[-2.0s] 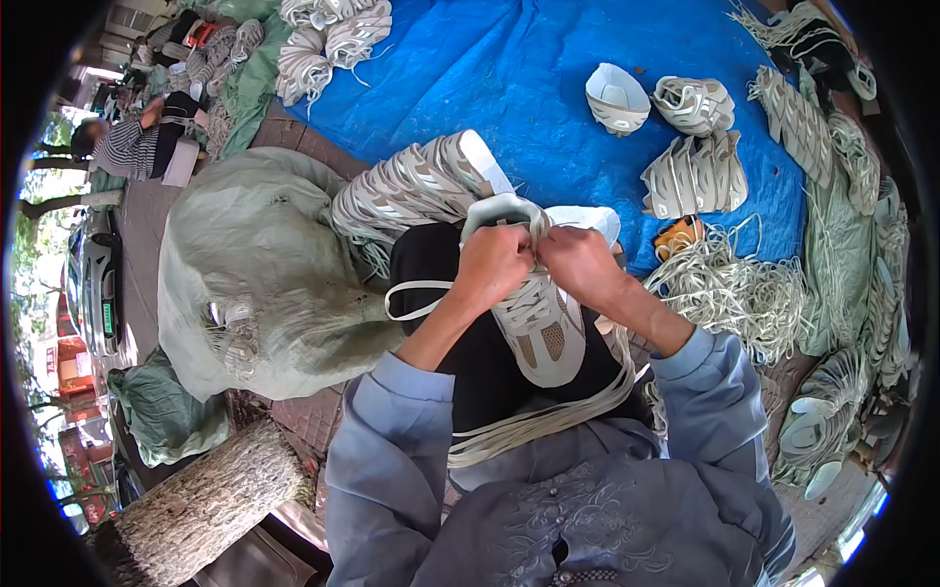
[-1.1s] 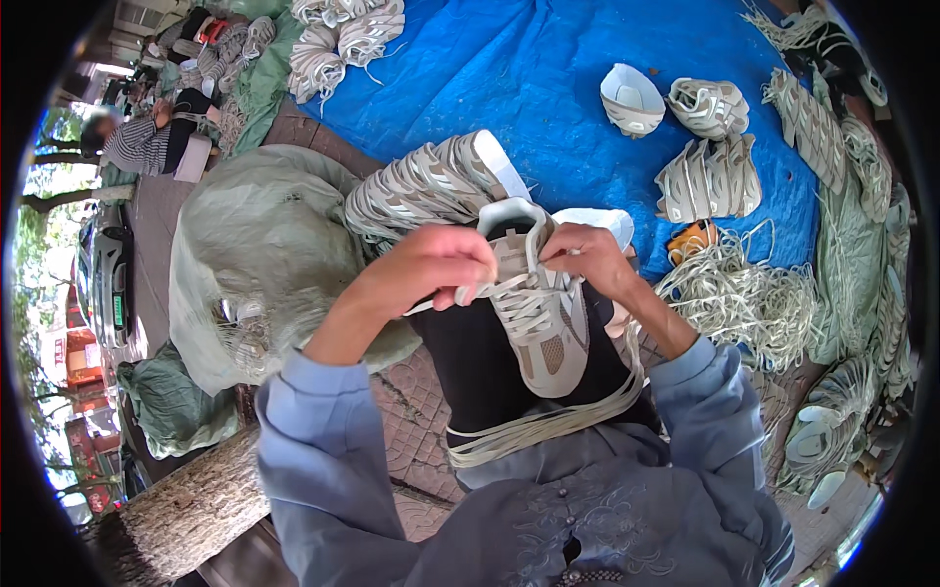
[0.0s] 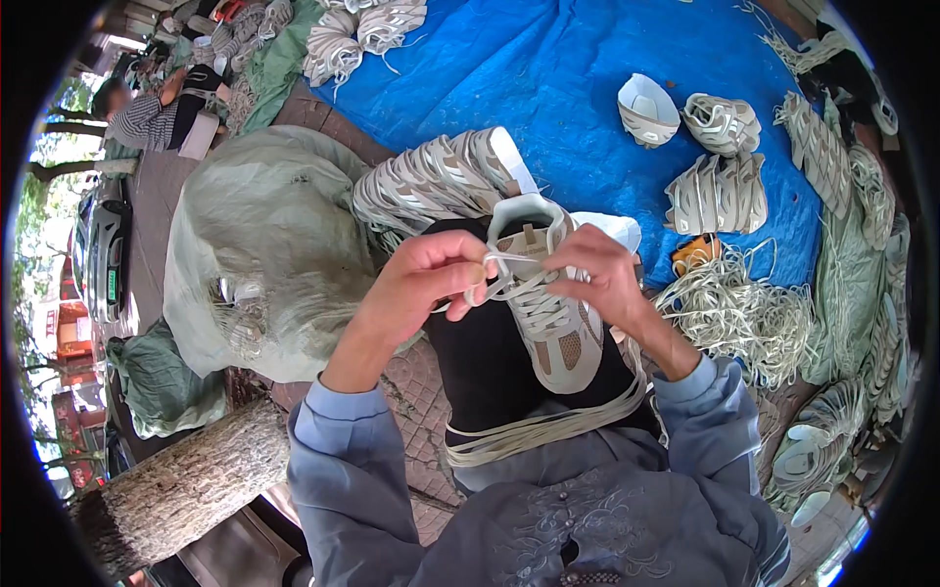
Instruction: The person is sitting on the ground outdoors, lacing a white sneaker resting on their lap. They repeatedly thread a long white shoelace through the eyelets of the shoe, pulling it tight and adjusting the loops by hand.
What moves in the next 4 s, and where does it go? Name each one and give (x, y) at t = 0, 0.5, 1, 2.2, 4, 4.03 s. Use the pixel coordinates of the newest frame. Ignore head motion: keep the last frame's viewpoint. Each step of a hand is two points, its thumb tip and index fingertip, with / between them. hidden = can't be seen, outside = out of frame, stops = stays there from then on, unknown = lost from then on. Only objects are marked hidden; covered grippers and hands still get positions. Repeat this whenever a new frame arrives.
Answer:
white shoelace: (529, 293) (536, 278) (537, 273) (538, 300) (532, 298) (531, 299)
left hand: (480, 269)/(490, 276) (313, 226)/(319, 218) (279, 256)/(277, 248) (497, 282)/(497, 280) (495, 274)/(489, 275) (493, 273)/(489, 274)
right hand: (551, 283)/(553, 267) (679, 131)/(659, 132) (770, 129)/(757, 123) (537, 284)/(529, 274) (571, 262)/(573, 251) (569, 263)/(572, 252)

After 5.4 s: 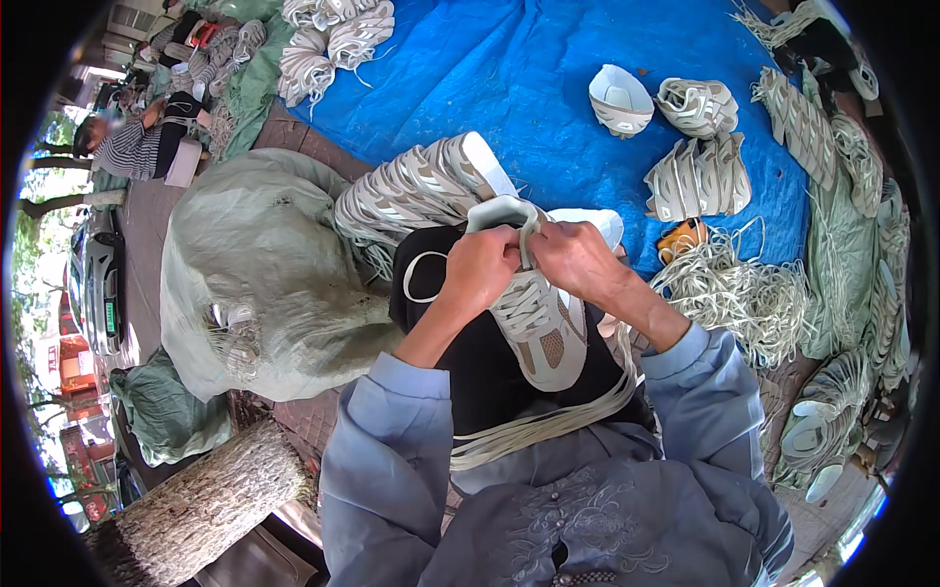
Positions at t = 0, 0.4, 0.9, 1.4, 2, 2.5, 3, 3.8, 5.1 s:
white and beige sneaker upper: (533, 305) (534, 305) (527, 308) (526, 301) (530, 287) (496, 232) (522, 121) hidden hidden
white and beige sneaker upper: (595, 223) (595, 223) (595, 223) (595, 223) (577, 238) (578, 247) (546, 237) (542, 150) (536, 300)
white shoelace: (520, 301) (517, 301) (510, 304) (498, 281) (495, 261) (465, 223) (494, 124) hidden hidden
left hand: (513, 250)/(515, 244) (521, 255)/(519, 255) (507, 262)/(505, 261) (243, 150)/(248, 136) (517, 308)/(509, 283) (454, 204)/(448, 209) (467, 105)/(466, 111) (500, 177)/(520, 180) (498, 331)/(494, 322)
right hand: (543, 252)/(546, 249) (541, 254)/(539, 248) (535, 257)/(534, 250) (559, 230)/(549, 223) (580, 269)/(582, 267) (596, 243)/(590, 238) (583, 243)/(584, 244) (527, 200)/(541, 199) (531, 253)/(534, 208)

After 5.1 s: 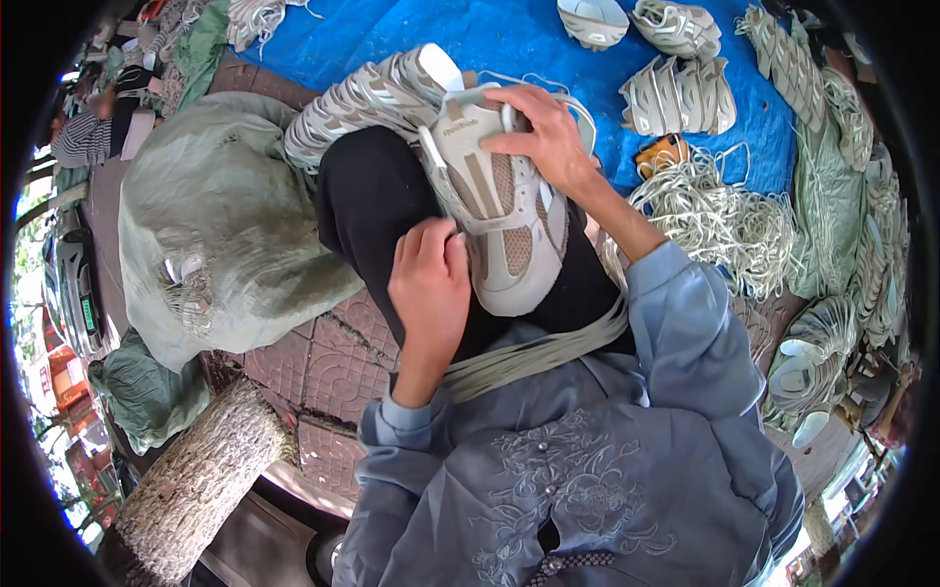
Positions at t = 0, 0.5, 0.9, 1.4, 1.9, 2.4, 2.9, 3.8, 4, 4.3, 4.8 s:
white and beige sneaker upper: (499, 203) (491, 188) (491, 188) (491, 188) (491, 188) (491, 188) (486, 170) (478, 174) stops
white shoelace: hidden (530, 343) (516, 338) (555, 325) (540, 223) (543, 201) (572, 198) (511, 220) (511, 220) (509, 223) (510, 207)
left hand: (456, 238)/(451, 227) (504, 358)/(499, 349) (495, 344)/(491, 332) (522, 366)/(539, 358) (454, 228)/(483, 254) (504, 196)/(527, 211) (551, 292)/(550, 243) (506, 228)/(504, 222) (504, 227)/(504, 223) (502, 238)/(500, 234) (521, 254)/(512, 225)
right hand: (489, 147)/(490, 99) (558, 318)/(554, 312) (548, 334)/(550, 327) (612, 267)/(609, 267) (677, 182)/(672, 169) (533, 277)/(513, 273) (555, 190)/(551, 188) (522, 225)/(521, 218) (518, 223)/(514, 219) (517, 230)/(517, 226) (531, 204)/(536, 199)

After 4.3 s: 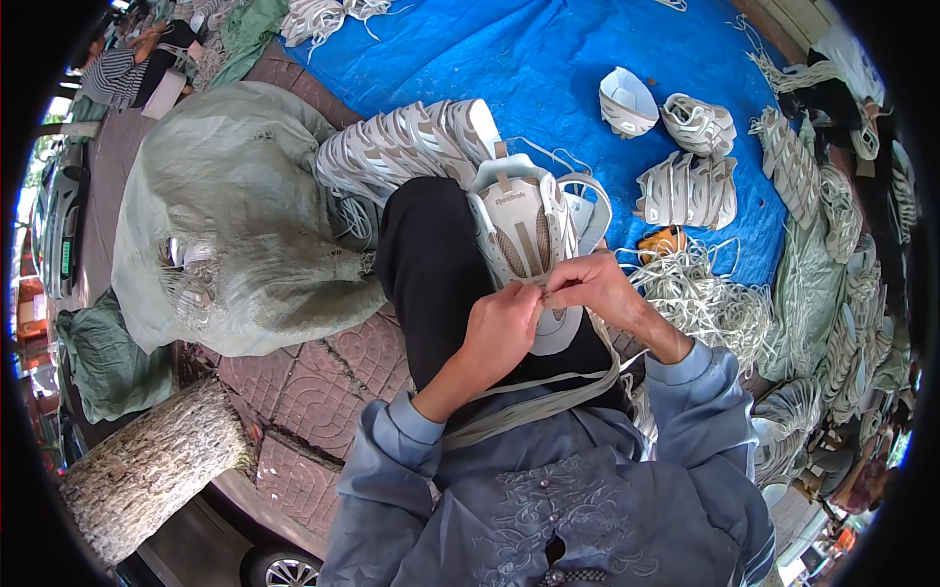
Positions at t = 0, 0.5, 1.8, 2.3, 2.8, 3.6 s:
white shoelace: (543, 293) (544, 278) (536, 278) (533, 281) (537, 280) (528, 276)
left hand: (534, 305)/(533, 301) (547, 322)/(547, 296) (550, 335)/(552, 306) (545, 334)/(551, 312) (519, 293)/(520, 282) (521, 278)/(511, 279)
right hand: (551, 301)/(550, 297) (563, 279)/(568, 276) (551, 269)/(552, 267) (546, 270)/(545, 269) (553, 270)/(551, 262) (535, 279)/(530, 264)

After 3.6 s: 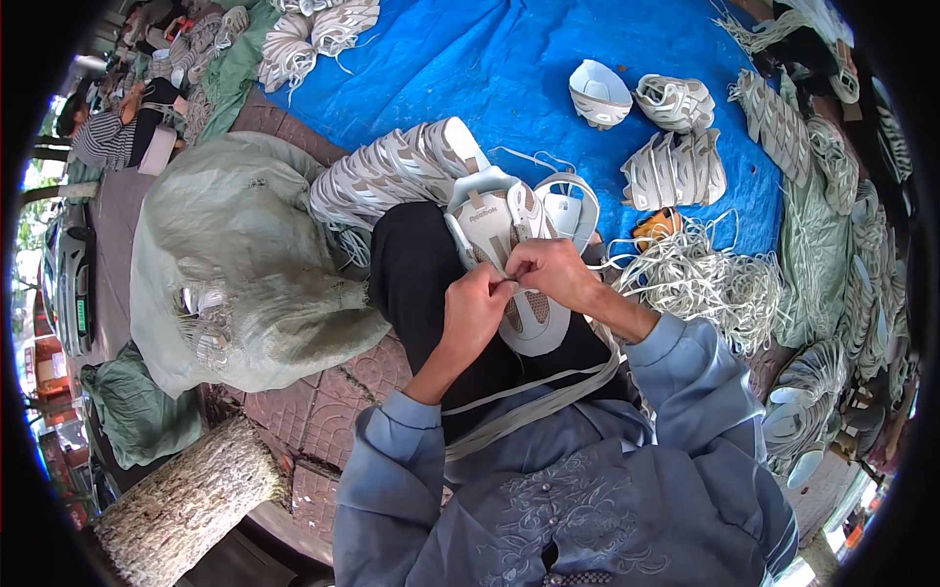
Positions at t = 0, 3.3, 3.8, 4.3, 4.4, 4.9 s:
white and beige sneaker upper: (507, 252) (521, 269) (513, 258) stops
white shoelace: (514, 282) (509, 302) (494, 286) (501, 288) (504, 292) (510, 289)
left hand: (507, 285)/(499, 287) (248, 309)/(270, 295) (492, 289)/(489, 293) (496, 295)/(494, 296) stops
right hand: (522, 283)/(515, 270) (798, 146)/(780, 129) (503, 275)/(505, 274) stops

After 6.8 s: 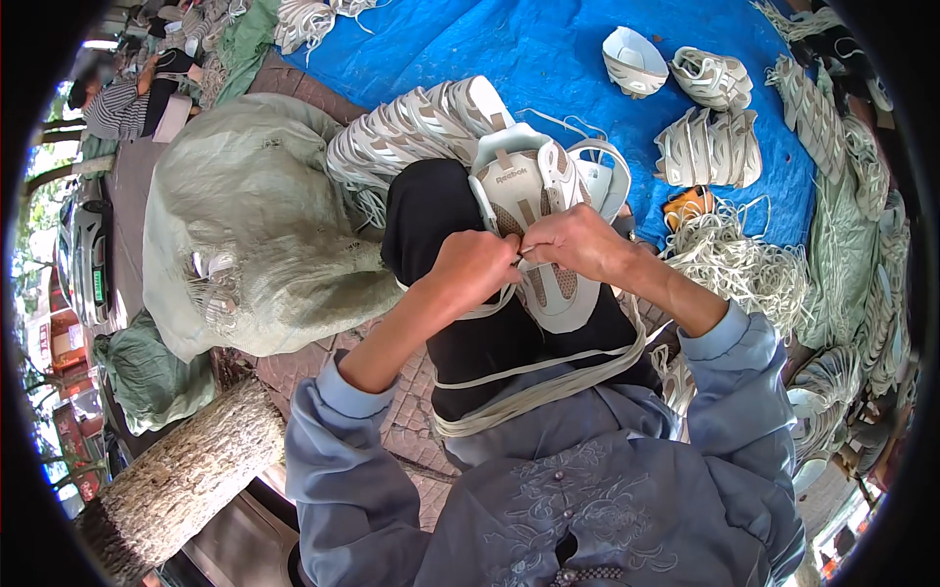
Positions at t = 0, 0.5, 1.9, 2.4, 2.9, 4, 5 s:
white shoelace: (517, 267) (516, 267) (528, 251) (530, 267) (528, 271) (566, 259) (565, 250)
left hand: (512, 278)/(504, 253) (501, 274)/(497, 277) (523, 252)/(531, 245) (534, 243)/(542, 247) (530, 247)/(535, 252) (563, 236)/(551, 243) (562, 241)/(565, 250)
right hand: (535, 255)/(531, 250) (523, 251)/(518, 245) (551, 252)/(539, 223) (548, 256)/(525, 215) (540, 255)/(519, 216) (582, 261)/(582, 260) (573, 255)/(574, 226)

